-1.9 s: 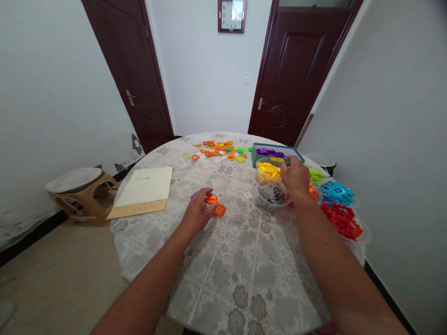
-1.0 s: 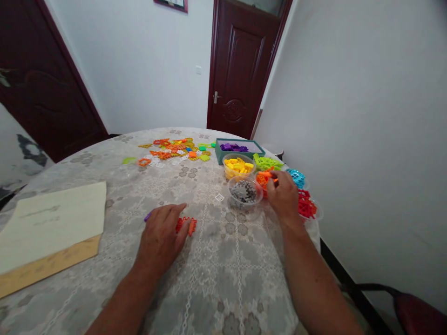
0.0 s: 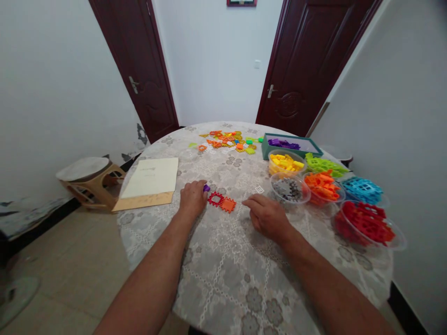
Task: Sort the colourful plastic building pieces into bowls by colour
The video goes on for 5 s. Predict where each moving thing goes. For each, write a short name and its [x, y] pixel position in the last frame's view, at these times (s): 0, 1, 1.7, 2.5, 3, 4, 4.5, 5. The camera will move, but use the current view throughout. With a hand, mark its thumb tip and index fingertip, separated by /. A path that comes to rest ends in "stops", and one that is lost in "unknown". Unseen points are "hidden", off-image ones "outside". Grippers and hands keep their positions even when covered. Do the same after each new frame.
purple ribbed piece: [206, 188] [244, 205] [244, 205] [263, 194] hidden hidden hidden hidden
joined red and orange square pieces: [222, 202] [223, 203] [230, 206] [230, 197] [232, 197] [236, 195] stops
left hand: [204, 192]/[205, 183] [228, 214]/[222, 193] [234, 214]/[226, 204] [235, 205]/[228, 196] unknown
right hand: [252, 209]/[241, 204] [247, 211]/[243, 204] [247, 210]/[243, 205] [268, 192]/[262, 189] [256, 183]/[252, 178] [362, 212]/[369, 196] [382, 279]/[375, 248] outside/[331, 297]

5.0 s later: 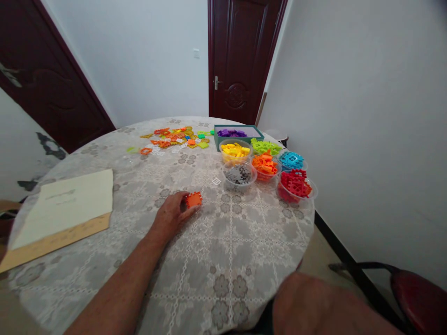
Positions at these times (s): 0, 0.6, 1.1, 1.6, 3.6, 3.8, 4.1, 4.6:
joined red and orange square pieces: [192, 199] [191, 201] [181, 199] hidden [169, 204] stops
clear bowl for grey pieces: [239, 176] [240, 177] [227, 183] [184, 199] [186, 186] [190, 183] [207, 161] [233, 161]
bunch of grey pieces: [239, 175] [240, 177] [227, 183] [183, 199] [187, 196] [190, 196] [195, 193] [197, 190]
left hand: [198, 206]/[191, 197] [196, 208]/[192, 196] [185, 205]/[180, 196] [163, 195]/[168, 190] [160, 191]/[171, 183] [171, 196]/[176, 184] [187, 203]/[185, 184] [182, 199]/[183, 193]
right hand: [279, 288]/[268, 261] [248, 192]/[246, 185] [236, 193]/[236, 190] [195, 195]/[196, 200] [207, 188]/[201, 193] [210, 183]/[204, 189] [227, 166]/[222, 171] [236, 169]/[238, 169]

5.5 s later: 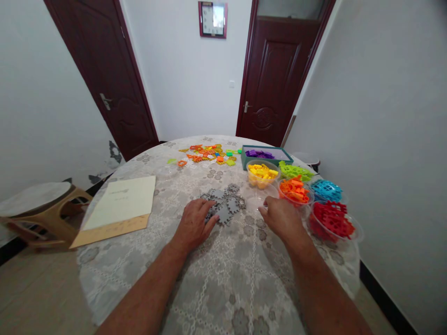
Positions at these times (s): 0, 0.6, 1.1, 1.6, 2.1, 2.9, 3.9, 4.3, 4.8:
bunch of grey pieces: [223, 205] [221, 208] [214, 210] [214, 214] [212, 218] [210, 209] [217, 215] stops
left hand: [217, 216]/[217, 206] [220, 224]/[222, 222] [205, 215]/[208, 209] [201, 212]/[197, 203] [207, 222]/[201, 204] [206, 220]/[201, 205] [217, 224]/[209, 209] [217, 227]/[208, 211] [206, 219]/[197, 208]
right hand: [262, 208]/[267, 207] [244, 211]/[247, 207] [212, 238]/[210, 220] [221, 218]/[221, 207] [206, 206]/[207, 195] [212, 221]/[207, 211] [274, 221]/[268, 207] [350, 242]/[348, 231] [342, 242]/[344, 239]

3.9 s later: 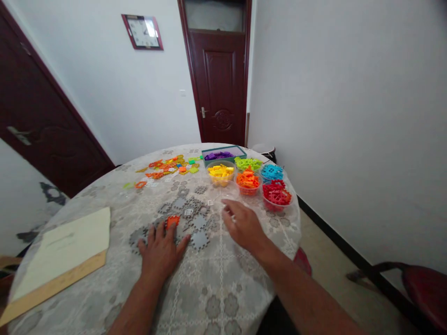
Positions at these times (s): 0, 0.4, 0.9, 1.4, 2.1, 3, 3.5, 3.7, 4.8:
clear bowl for red pieces: [277, 195] [279, 198] [281, 198] [263, 208] [176, 223] [199, 186] [186, 191] [192, 188] [263, 225]
bunch of red pieces: [277, 194] [278, 196] [279, 196] [259, 208] [167, 227] [176, 220] stops
left hand: [187, 233]/[177, 221] [187, 235]/[177, 224] [175, 232]/[165, 224] [165, 228]/[159, 220] [140, 232]/[152, 223] [171, 230]/[168, 226] [176, 229]/[172, 224] [178, 231]/[174, 222] [175, 228]/[170, 222]
right hand: [227, 213]/[222, 203] [289, 209]/[289, 201] [287, 211]/[290, 208] [278, 230]/[276, 219] [188, 223]/[186, 227] [202, 198]/[203, 201] [205, 193]/[201, 195] [219, 191]/[215, 191] [278, 228]/[272, 217]

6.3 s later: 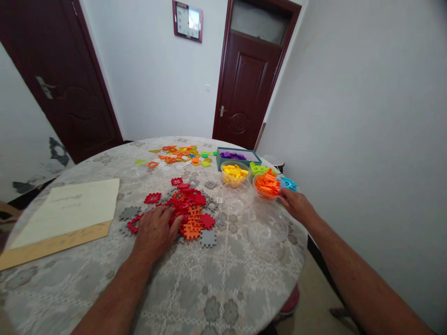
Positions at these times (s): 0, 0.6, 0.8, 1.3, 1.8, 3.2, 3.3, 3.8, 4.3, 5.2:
clear bowl for orange pieces: [267, 186] [209, 195] [175, 209] [180, 205] [212, 178] [227, 171] [224, 172] [219, 168] [289, 180] [268, 194]
bunch of orange pieces: [267, 184] [209, 193] [176, 208] [180, 208] [178, 216] [166, 220] [166, 220] [163, 215] [164, 212] [164, 212]
left hand: [181, 217]/[176, 213] [165, 213]/[165, 210] [144, 209]/[151, 208] [142, 209]/[152, 206] [164, 212]/[161, 201] [196, 217]/[189, 205] [197, 214]/[190, 201] [202, 217]/[198, 202] [201, 224]/[199, 213] [195, 220]/[194, 212]
right hand: [278, 197]/[278, 198] [228, 208]/[230, 208] [194, 209]/[197, 214] [198, 209]/[190, 217] [220, 192]/[216, 196] [231, 190]/[225, 193] [231, 190]/[225, 193] [238, 188]/[232, 189] [296, 197]/[296, 193] [286, 203]/[282, 195]

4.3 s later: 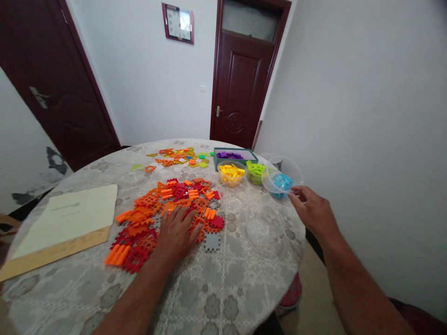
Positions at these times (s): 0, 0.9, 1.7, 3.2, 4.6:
clear bowl for orange pieces: [282, 177] [265, 192] [260, 196] stops
clear bowl for blue pieces: [281, 185] [281, 185] [281, 185] [180, 196] [221, 167]
bunch of blue pieces: [281, 183] [281, 183] [282, 183] [169, 207] [175, 199]
left hand: [199, 224]/[197, 214] [193, 221]/[192, 214] [194, 222]/[191, 214] [138, 206]/[152, 206] [190, 219]/[179, 204]
right hand: [290, 193]/[291, 190] [283, 199]/[279, 192] [286, 194]/[287, 193] [193, 205]/[191, 208] [225, 184]/[222, 188]

